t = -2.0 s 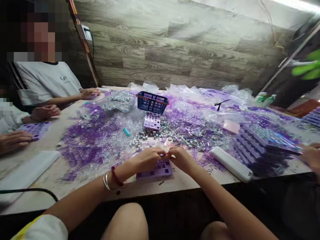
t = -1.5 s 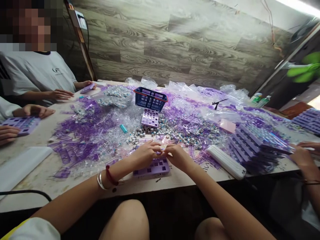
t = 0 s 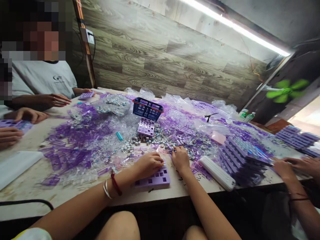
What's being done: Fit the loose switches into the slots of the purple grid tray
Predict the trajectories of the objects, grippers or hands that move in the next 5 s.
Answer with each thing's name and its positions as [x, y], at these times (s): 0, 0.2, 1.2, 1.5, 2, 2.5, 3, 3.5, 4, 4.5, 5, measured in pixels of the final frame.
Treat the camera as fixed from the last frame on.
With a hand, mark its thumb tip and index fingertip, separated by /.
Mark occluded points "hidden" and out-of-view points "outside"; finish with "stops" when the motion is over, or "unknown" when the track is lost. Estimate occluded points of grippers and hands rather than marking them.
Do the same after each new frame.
left hand: [162, 166]/[163, 170] [160, 166]/[164, 166] [128, 144]/[132, 146] [129, 144]/[134, 145] [129, 142]/[135, 141] [137, 141]/[141, 139] [157, 156]/[160, 152] [158, 159]/[162, 155] [161, 163]/[164, 160] [159, 164]/[163, 161] [161, 164]/[162, 165]
right hand: [175, 151]/[173, 148] [174, 151]/[173, 150] [166, 154]/[164, 154] [166, 164]/[161, 165] [163, 165]/[160, 167] [163, 164]/[161, 167] [165, 163]/[160, 163] [163, 161]/[162, 159] [166, 164]/[164, 162] [166, 164]/[163, 163] [163, 164]/[160, 166]

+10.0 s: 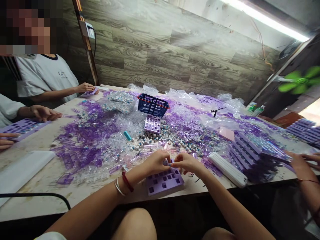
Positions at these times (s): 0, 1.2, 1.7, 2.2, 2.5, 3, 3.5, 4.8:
purple grid tray: [165, 180] [164, 178] [170, 177] [168, 169] [166, 170] [165, 173] [164, 171] [163, 172]
left hand: [170, 167]/[170, 165] [172, 165]/[173, 164] [172, 162]/[175, 159] [171, 152]/[172, 147] [168, 153]/[170, 150] [171, 156]/[172, 151] [146, 144]/[150, 145] [164, 148]/[166, 145]
right hand: [171, 164]/[176, 166] [173, 166]/[174, 161] [172, 159]/[178, 163] [172, 152]/[172, 149] [169, 152]/[170, 149] [171, 155]/[173, 154] [171, 162]/[179, 169] [166, 150]/[163, 148]

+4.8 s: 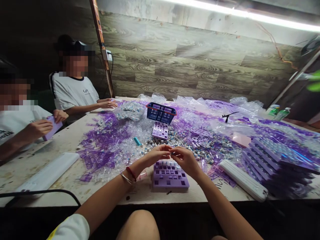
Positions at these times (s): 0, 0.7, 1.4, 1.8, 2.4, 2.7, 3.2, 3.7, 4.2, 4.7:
left hand: [171, 153]/[172, 150] [149, 143]/[153, 145] [149, 142]/[152, 144] [172, 156]/[175, 152] [167, 156]/[172, 154] [167, 156]/[171, 154] [174, 166]/[177, 162] [175, 168]/[176, 166] stops
right hand: [172, 155]/[169, 153] [175, 168]/[172, 169] [176, 165]/[174, 168] [176, 164]/[174, 168] [175, 163]/[173, 167] [175, 164]/[173, 167] [182, 160]/[180, 162] stops

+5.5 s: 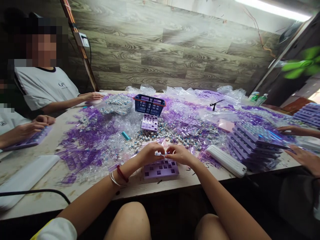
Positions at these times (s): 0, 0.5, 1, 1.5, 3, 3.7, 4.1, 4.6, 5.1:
left hand: [165, 157]/[163, 156] [165, 157]/[164, 158] [164, 158]/[164, 159] [162, 156]/[164, 155] [163, 157]/[163, 155] [158, 155]/[164, 153] [157, 153]/[162, 151] [159, 153]/[162, 151] [156, 154]/[161, 153]
right hand: [167, 156]/[167, 157] [166, 158]/[166, 155] [165, 159]/[167, 154] [165, 157]/[168, 154] [165, 156]/[169, 156] [165, 156]/[167, 156] [166, 154]/[168, 151] [179, 147]/[176, 146] [179, 142]/[175, 139]

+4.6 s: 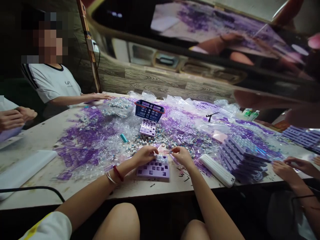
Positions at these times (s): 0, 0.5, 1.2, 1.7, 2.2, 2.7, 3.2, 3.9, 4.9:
left hand: [154, 157]/[157, 156] [152, 158]/[157, 158] [137, 141]/[142, 140] [137, 136]/[139, 133] [155, 144]/[152, 144] [158, 149]/[158, 146] [155, 150]/[157, 145] [153, 148]/[153, 146] [152, 156]/[153, 154]
right hand: [174, 153]/[172, 152] [175, 148]/[171, 145] [177, 148]/[175, 147] [169, 151]/[167, 149] [166, 153]/[165, 150] [166, 158]/[163, 156] [157, 162]/[155, 161] [155, 161]/[152, 162] [158, 156]/[155, 155]

